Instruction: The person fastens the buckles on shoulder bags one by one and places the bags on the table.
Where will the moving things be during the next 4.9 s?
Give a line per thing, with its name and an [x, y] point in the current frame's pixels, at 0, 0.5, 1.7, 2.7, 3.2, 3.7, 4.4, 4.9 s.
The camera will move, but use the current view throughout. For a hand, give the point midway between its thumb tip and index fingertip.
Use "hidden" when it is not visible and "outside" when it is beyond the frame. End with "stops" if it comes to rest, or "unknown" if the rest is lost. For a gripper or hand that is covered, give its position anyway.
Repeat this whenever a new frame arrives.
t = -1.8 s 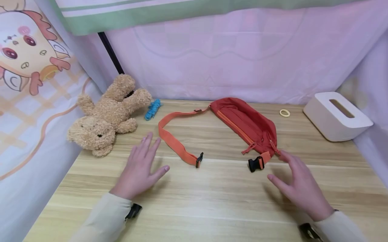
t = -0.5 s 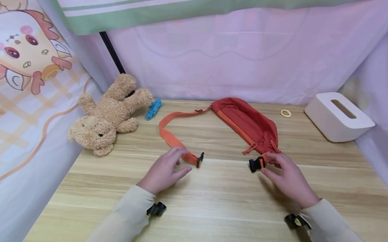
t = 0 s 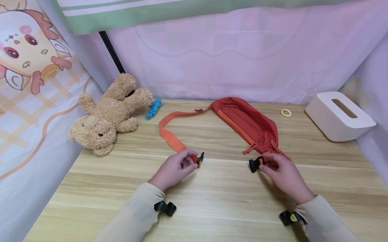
red shoulder bag with orange strap: [248, 124] [248, 124] [245, 125] [243, 126] [241, 126] stops
left hand: [195, 160] [197, 161] [197, 159] [199, 159] [202, 159] [204, 159] [208, 159] [209, 159]
right hand: [257, 160] [257, 159] [254, 160] [246, 163] [242, 163] [240, 163] [237, 163] [235, 163]

